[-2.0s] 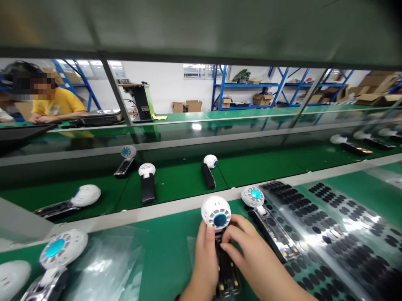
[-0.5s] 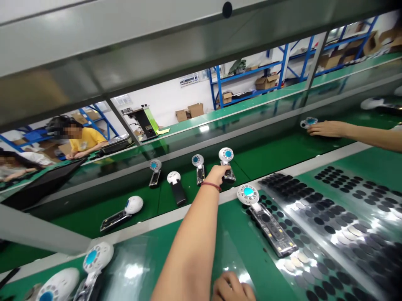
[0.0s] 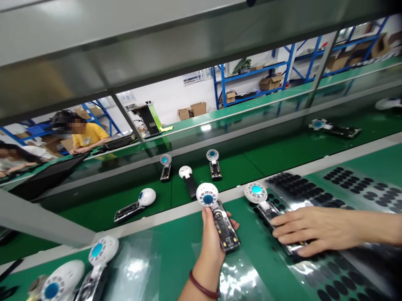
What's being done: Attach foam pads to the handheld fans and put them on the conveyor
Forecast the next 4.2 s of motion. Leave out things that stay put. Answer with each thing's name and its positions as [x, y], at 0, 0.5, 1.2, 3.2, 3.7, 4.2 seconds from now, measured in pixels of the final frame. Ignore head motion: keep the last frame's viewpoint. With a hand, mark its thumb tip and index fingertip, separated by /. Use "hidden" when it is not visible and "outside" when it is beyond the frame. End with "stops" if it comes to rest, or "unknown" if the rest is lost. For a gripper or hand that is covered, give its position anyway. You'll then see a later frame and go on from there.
white and black handheld fan: [217, 215] [232, 224] [235, 226] [226, 228] [234, 225] [234, 229]
right hand: [280, 234]/[261, 240] [229, 218]/[228, 223] [232, 220]/[230, 223] outside/[241, 279] unknown

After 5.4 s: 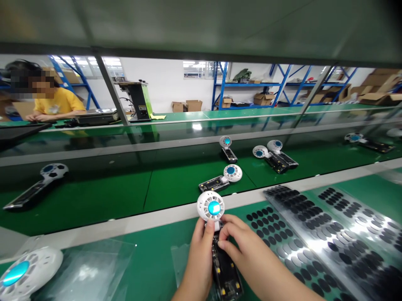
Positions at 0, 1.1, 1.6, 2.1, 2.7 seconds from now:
white and black handheld fan: [218, 239] [218, 236] [219, 236] [218, 232] [217, 231]
right hand: [223, 242]/[225, 248] [233, 243]/[228, 243] [230, 242]/[226, 250] [224, 243]/[227, 251] [224, 245]/[225, 251]

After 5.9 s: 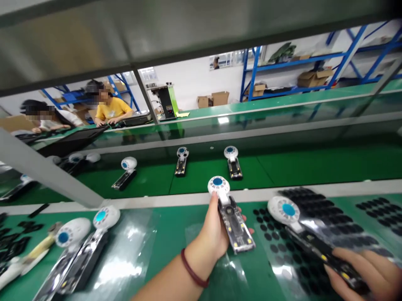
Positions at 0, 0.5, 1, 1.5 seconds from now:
white and black handheld fan: [229, 212] [232, 230] [229, 232] [234, 236]
left hand: [213, 193]/[235, 207] [220, 210]/[237, 224] [221, 214]/[234, 223] [225, 219]/[236, 216]

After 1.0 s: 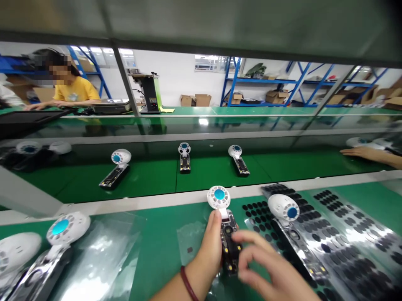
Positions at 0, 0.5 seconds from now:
right hand: [237, 271]/[236, 279] [236, 232]/[238, 238]

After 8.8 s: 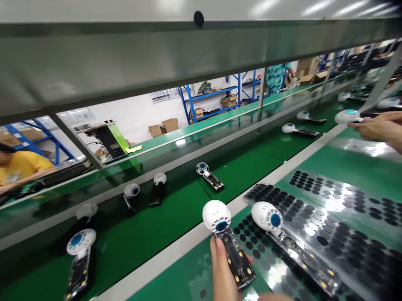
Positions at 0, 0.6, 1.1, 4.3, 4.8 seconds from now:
right hand: [236, 266]/[226, 262] [235, 227]/[237, 233] [239, 237]/[241, 246] [253, 263]/[256, 275] [244, 244]/[241, 249]

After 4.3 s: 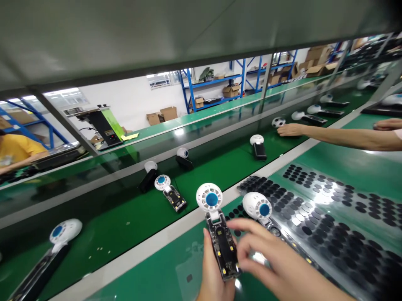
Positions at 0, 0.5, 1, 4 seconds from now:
white and black handheld fan: [217, 227] [220, 228] [220, 225] [191, 179]
white and black handheld fan: [170, 192] [170, 192] [170, 192] [225, 237]
left hand: [209, 229]/[230, 234] [211, 227]/[238, 243] [213, 227]/[236, 244] [222, 227]/[219, 221]
right hand: [239, 250]/[240, 260] [232, 232]/[229, 237] [229, 229]/[225, 235] [180, 278]/[177, 270]

